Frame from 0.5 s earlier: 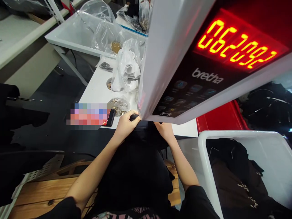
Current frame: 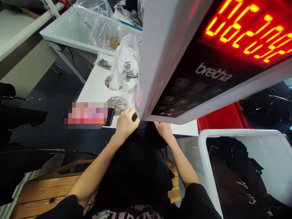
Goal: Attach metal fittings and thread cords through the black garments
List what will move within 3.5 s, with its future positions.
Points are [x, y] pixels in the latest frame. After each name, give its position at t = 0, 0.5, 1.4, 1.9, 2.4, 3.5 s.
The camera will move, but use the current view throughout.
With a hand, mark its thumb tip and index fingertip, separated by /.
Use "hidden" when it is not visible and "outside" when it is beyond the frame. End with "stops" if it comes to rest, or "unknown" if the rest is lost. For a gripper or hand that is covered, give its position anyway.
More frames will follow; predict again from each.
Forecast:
black garment: [139, 164] [139, 164] [139, 169] [140, 174] [140, 173] [143, 196]
left hand: [139, 115]/[140, 114] [147, 120]/[146, 118] [148, 120]/[147, 115] [148, 120]/[147, 115] [148, 121]/[147, 115] [127, 161]/[136, 161]
right hand: [155, 118]/[154, 121] [153, 118]/[152, 123] [152, 118]/[150, 112] [152, 118]/[149, 112] [152, 118]/[149, 111] [168, 159]/[162, 163]

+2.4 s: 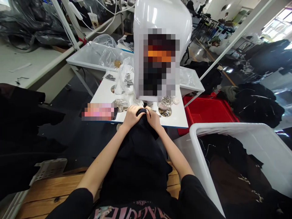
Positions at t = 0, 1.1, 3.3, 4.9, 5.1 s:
black garment: [139, 155] [142, 163] [140, 164] [141, 167] [141, 168]
left hand: [144, 112]/[143, 109] [129, 139]/[136, 138] [169, 185]/[167, 181] [148, 175]/[153, 170] [153, 177]/[155, 177]
right hand: [147, 111]/[145, 106] [160, 138]/[156, 141] [175, 198]/[173, 198] [171, 154]/[171, 152] [163, 152]/[160, 143]

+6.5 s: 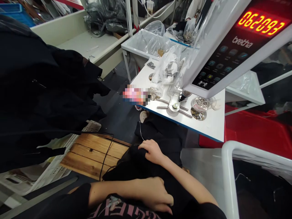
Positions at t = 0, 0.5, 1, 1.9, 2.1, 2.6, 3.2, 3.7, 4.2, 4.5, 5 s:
black garment: [151, 163] [155, 163] [153, 164] [149, 161] [147, 158] [154, 163] [153, 170] [154, 172] [158, 172] [158, 172] [157, 175]
left hand: [169, 214]/[167, 204] [142, 170]/[141, 173] [147, 149]/[143, 138] [141, 131]/[144, 130] [137, 128]/[138, 132] [151, 143]/[150, 147] [161, 167]/[176, 166] [172, 146]/[172, 148] [172, 156]/[171, 146] [170, 162]/[171, 158] [170, 162]/[173, 158]
right hand: [143, 152]/[138, 152] [189, 155]/[185, 151] [178, 149]/[179, 139] [161, 137]/[159, 139] [167, 140]/[164, 142] [175, 149]/[170, 139] [177, 217]/outside [175, 162]/[172, 161] [179, 151]/[176, 149] [177, 168]/[178, 169] [175, 174]/[181, 179]

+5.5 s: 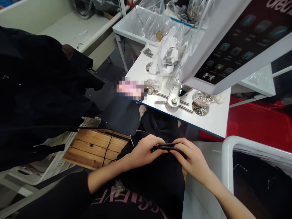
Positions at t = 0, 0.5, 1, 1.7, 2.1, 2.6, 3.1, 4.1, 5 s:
black garment: [155, 170] [159, 166] [156, 166] [154, 165] [154, 168] [154, 171] [154, 170] [154, 170] [157, 161]
left hand: [166, 151]/[165, 147] [164, 141]/[164, 137] [162, 140]/[163, 136] [162, 139]/[161, 138] [163, 143]/[163, 141] [163, 148]/[164, 147] [164, 142]/[163, 140] [165, 146]/[163, 145] [168, 143]/[165, 144]
right hand: [174, 151]/[172, 150] [171, 142]/[170, 142] [174, 141]/[174, 135] [169, 145]/[168, 141] [175, 149]/[174, 142] [174, 159]/[176, 160] [171, 147]/[170, 147] [180, 144]/[178, 150] [191, 135]/[188, 132]

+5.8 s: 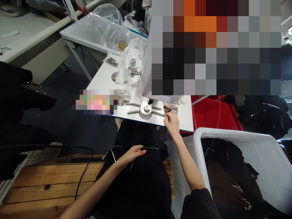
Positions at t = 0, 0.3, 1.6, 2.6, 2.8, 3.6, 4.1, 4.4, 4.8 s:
black garment: [139, 173] [136, 175] [130, 180] [129, 182] [129, 183] [135, 182] [136, 181] [135, 181] [133, 177]
small metal snap fitting: [166, 114] [167, 113] [146, 103] hidden hidden hidden hidden hidden hidden
small white tailor's chalk: hidden hidden hidden hidden hidden [187, 122] [180, 121] [181, 121] [173, 130]
left hand: [147, 151]/[143, 153] [146, 151]/[143, 152] [144, 152]/[142, 153] [143, 152]/[142, 153] [142, 152]/[142, 153] [143, 152]/[141, 153] [143, 151]/[141, 153] [143, 151]/[141, 153] [136, 149]/[137, 149]
right hand: [167, 117]/[164, 115] [168, 115]/[166, 114] [150, 104]/[154, 103] unknown

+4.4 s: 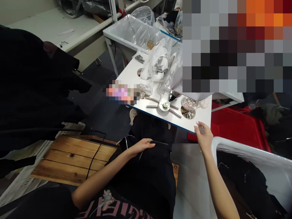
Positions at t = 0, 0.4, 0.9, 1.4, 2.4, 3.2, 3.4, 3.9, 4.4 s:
black garment: [146, 169] [145, 164] [150, 163] [150, 163] [149, 164] [148, 165] [149, 164] [152, 163] [152, 163]
small white tailor's chalk: [198, 124] [189, 131] [164, 140] [162, 140] [162, 139] [180, 131] [199, 125] hidden hidden
left hand: [155, 145]/[153, 146] [150, 141]/[150, 142] [149, 141]/[150, 141] [149, 141]/[150, 142] [149, 141]/[149, 142] [149, 141]/[150, 142] [151, 141]/[151, 143] [130, 103]/[134, 88] [111, 95]/[118, 83]
right hand: [197, 127]/[199, 122] [190, 133]/[191, 130] [167, 142]/[164, 139] [165, 143]/[162, 140] [166, 144]/[161, 140] [183, 134]/[181, 131] [199, 124]/[199, 122] [204, 102]/[200, 100] [199, 100]/[195, 99]

